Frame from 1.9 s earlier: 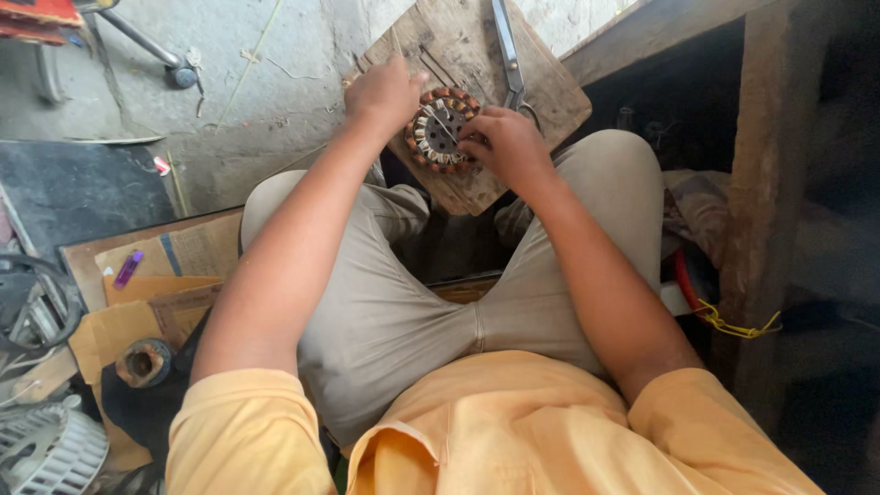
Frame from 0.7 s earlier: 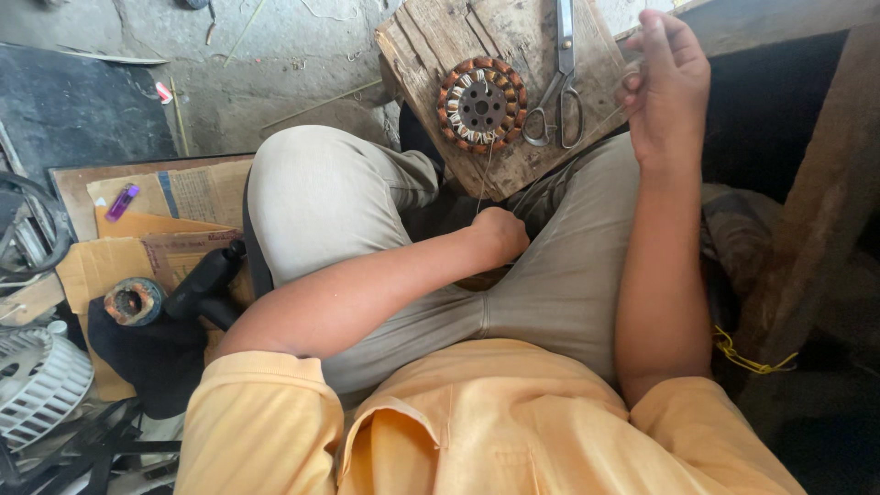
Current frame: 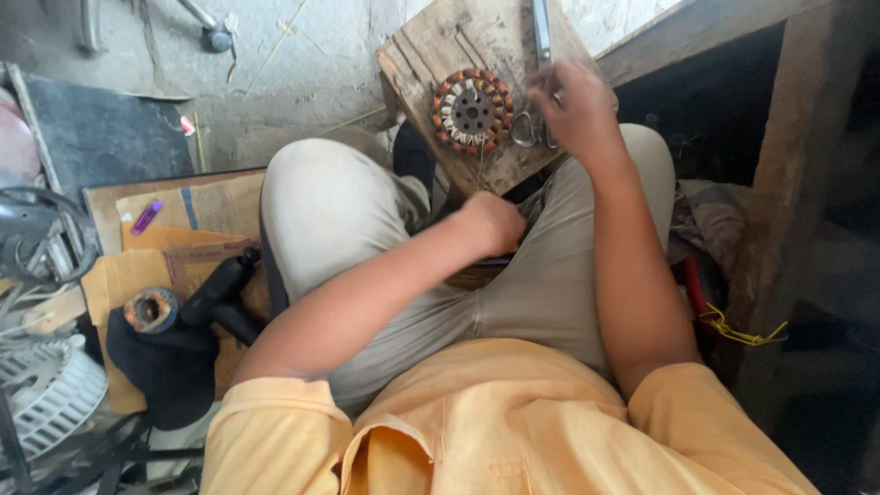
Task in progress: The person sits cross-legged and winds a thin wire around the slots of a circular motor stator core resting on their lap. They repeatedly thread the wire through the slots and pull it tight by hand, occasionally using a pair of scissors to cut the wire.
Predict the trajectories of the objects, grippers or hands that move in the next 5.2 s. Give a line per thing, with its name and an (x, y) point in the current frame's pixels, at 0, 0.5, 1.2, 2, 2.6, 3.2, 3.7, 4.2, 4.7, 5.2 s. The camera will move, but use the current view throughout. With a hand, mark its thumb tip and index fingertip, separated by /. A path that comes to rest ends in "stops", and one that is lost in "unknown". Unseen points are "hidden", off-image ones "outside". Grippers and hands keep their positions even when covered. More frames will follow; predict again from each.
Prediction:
thin white thread: (481, 168) (531, 146) (511, 118) (509, 99) (483, 154) (497, 159) (525, 151) (506, 143) (512, 91) (505, 99)
left hand: (513, 247)/(505, 237) (497, 124)/(485, 115) (488, 89)/(481, 90) (507, 100)/(491, 99) (501, 123)/(471, 119) (522, 193)/(512, 206) (542, 191)/(544, 193) (501, 115)/(484, 93) (504, 86)/(499, 80) (501, 79)/(498, 78)
right hand: (531, 90)/(537, 79) (554, 150)/(568, 146) (543, 117)/(543, 124) (517, 102)/(527, 90) (540, 92)/(543, 100) (540, 113)/(551, 116) (547, 91)/(551, 96) (522, 102)/(525, 102) (524, 91)/(533, 94) (509, 103)/(516, 105)

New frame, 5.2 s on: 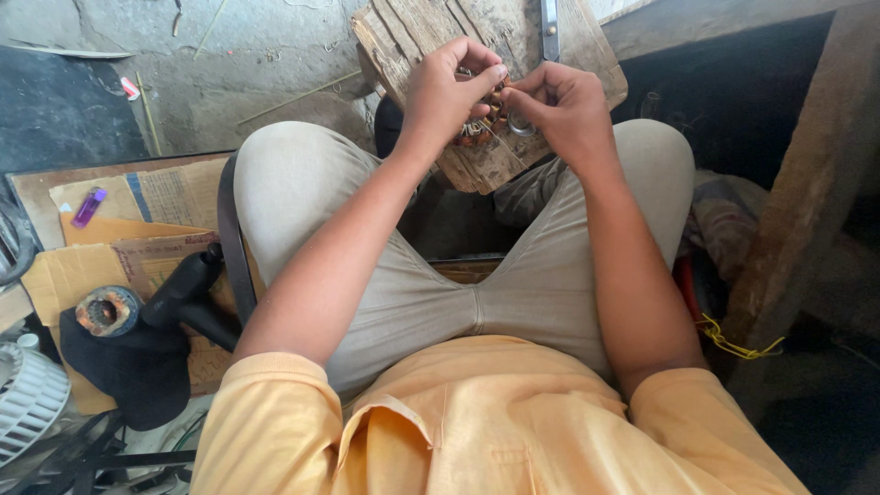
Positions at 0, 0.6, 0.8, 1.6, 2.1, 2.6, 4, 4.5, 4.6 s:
thin white thread: (503, 91) (512, 109) (511, 113) (501, 98) (519, 90) (514, 100) (523, 105) (517, 111) (513, 115)
left hand: (499, 69)/(496, 68) (493, 57)/(487, 61) (492, 58)/(484, 62) (496, 71)/(487, 68) (497, 72)/(493, 69) (491, 66)/(485, 69) (479, 124)/(477, 114) (472, 116)/(477, 110) (471, 117)/(477, 109)
right hand: (508, 95)/(515, 97) (506, 87)/(508, 79) (497, 101)/(504, 92) (509, 102)/(517, 97) (522, 90)/(527, 79) (517, 103)/(524, 93) (516, 104)/(524, 101) (516, 113)/(522, 103) (518, 119)/(524, 104)

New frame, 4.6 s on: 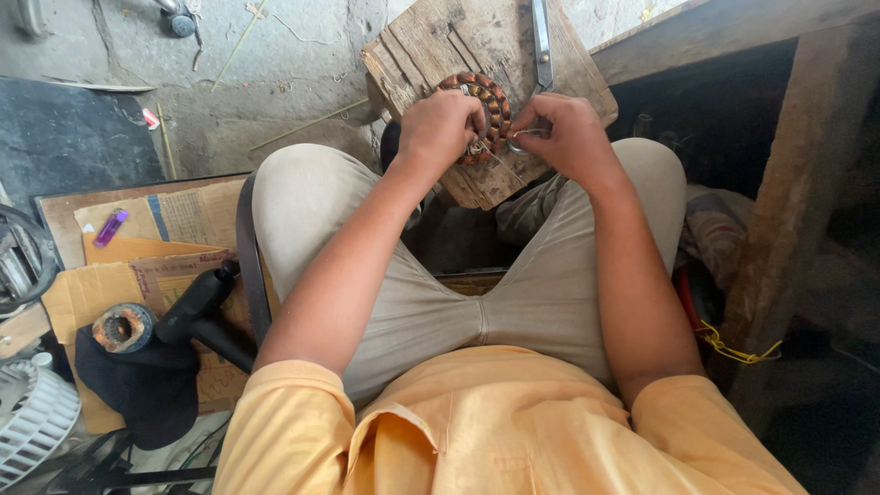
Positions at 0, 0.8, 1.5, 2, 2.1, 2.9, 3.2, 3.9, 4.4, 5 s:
thin white thread: (512, 136) (484, 141) (473, 133) (486, 145) (474, 122) (452, 111) (453, 113) (443, 104) (484, 134) (483, 137)
left hand: (471, 139)/(477, 132) (468, 100)/(462, 104) (459, 92)/(463, 83) (468, 111)/(468, 116) (436, 75)/(434, 82) outside outside outside (470, 120)/(481, 111) (475, 112)/(479, 113)
right hand: (516, 140)/(521, 127) (503, 160)/(512, 146) (515, 117)/(510, 140) (515, 120)/(512, 143) (511, 135)/(510, 139) (502, 151)/(506, 142) (492, 149)/(499, 141) stops

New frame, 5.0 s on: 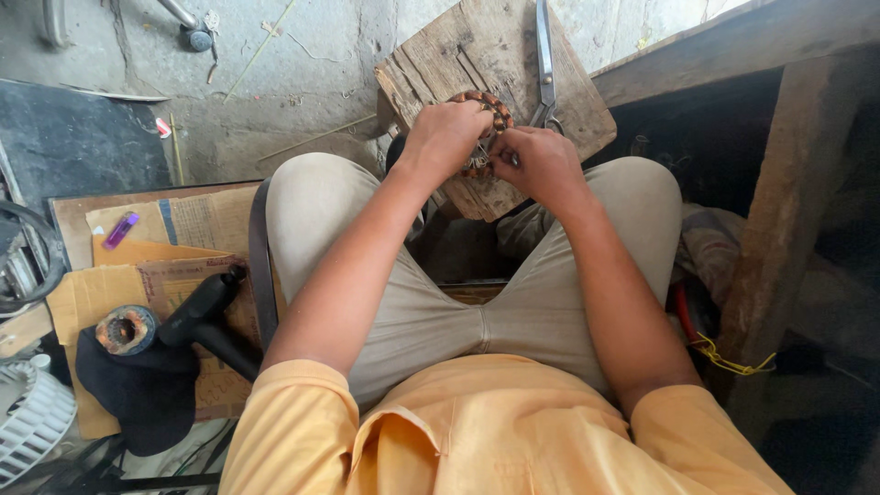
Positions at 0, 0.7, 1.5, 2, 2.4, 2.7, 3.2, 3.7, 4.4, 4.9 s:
thin white thread: (484, 150) (487, 153) (486, 154) (486, 154) (483, 151) (481, 150) (483, 149) (484, 149) (485, 148) (505, 108)
left hand: (476, 126)/(480, 127) (478, 137)/(484, 135) (479, 135)/(487, 133) (478, 141)/(477, 134) (479, 143)/(468, 132) (481, 140)/(472, 130) (481, 138)/(472, 126) (483, 137)/(471, 123) (484, 137)/(471, 123) (516, 89)/(501, 79)
right hand: (495, 165)/(500, 155) (497, 164)/(504, 153) (495, 163)/(503, 152) (495, 163)/(506, 152) (497, 163)/(501, 152) (493, 160)/(495, 152) (497, 160)/(494, 148) (496, 162)/(496, 148) (491, 150)/(499, 144) (506, 119)/(500, 134)

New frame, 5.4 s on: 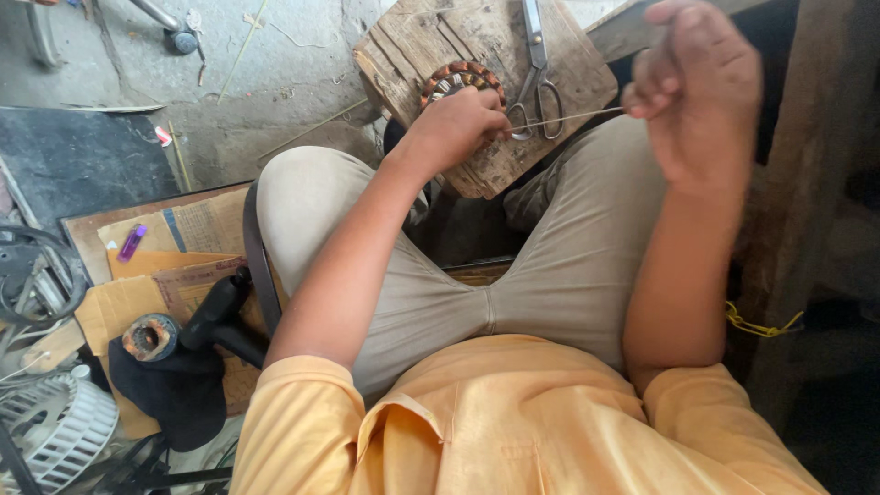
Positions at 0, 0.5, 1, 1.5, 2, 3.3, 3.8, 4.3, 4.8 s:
thin white thread: (564, 118) (677, 179) (713, 235) (683, 219) (496, 141) (488, 136) stops
left hand: (500, 136)/(507, 131) (557, 179)/(569, 162) (565, 197)/(562, 193) (553, 189)/(580, 147) (465, 124)/(465, 114) (471, 125)/(469, 120) stops
right hand: (690, 22)/(656, 44) outside/(864, 176) (798, 241)/(793, 223) (686, 197)/(706, 178) (508, 132)/(517, 132) (498, 142)/(505, 134) (498, 142)/(503, 134) (495, 139)/(501, 132) (491, 138)/(503, 131)

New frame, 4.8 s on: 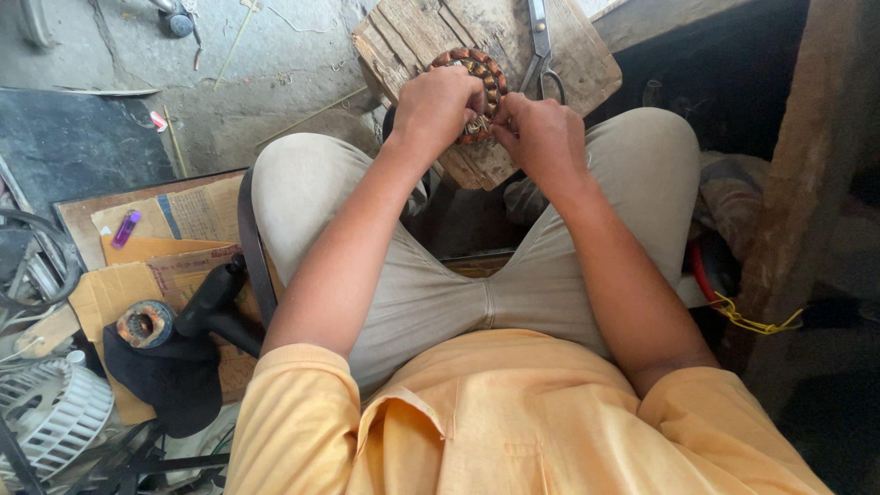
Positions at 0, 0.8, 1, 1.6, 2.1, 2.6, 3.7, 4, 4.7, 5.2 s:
thin white thread: (487, 124) (485, 122) (484, 123) (463, 103) (514, 120) (485, 117) (458, 92) (457, 93) (464, 85) (520, 113)
left hand: (472, 114)/(472, 109) (471, 112)/(470, 110) (471, 105)/(469, 106) outside (476, 86)/(488, 78) (438, 67)/(435, 74) outside/(268, 4) outside/(269, 1) outside/(324, 3) (481, 15)/(497, 6)
right hand: (492, 126)/(504, 118) (494, 127)/(507, 116) (491, 127)/(505, 115) (528, 94)/(520, 97) (520, 104)/(514, 67) (528, 78)/(520, 92) (491, 129)/(499, 120) (492, 128)/(500, 119) (480, 121)/(483, 91) (543, 130)/(520, 151)

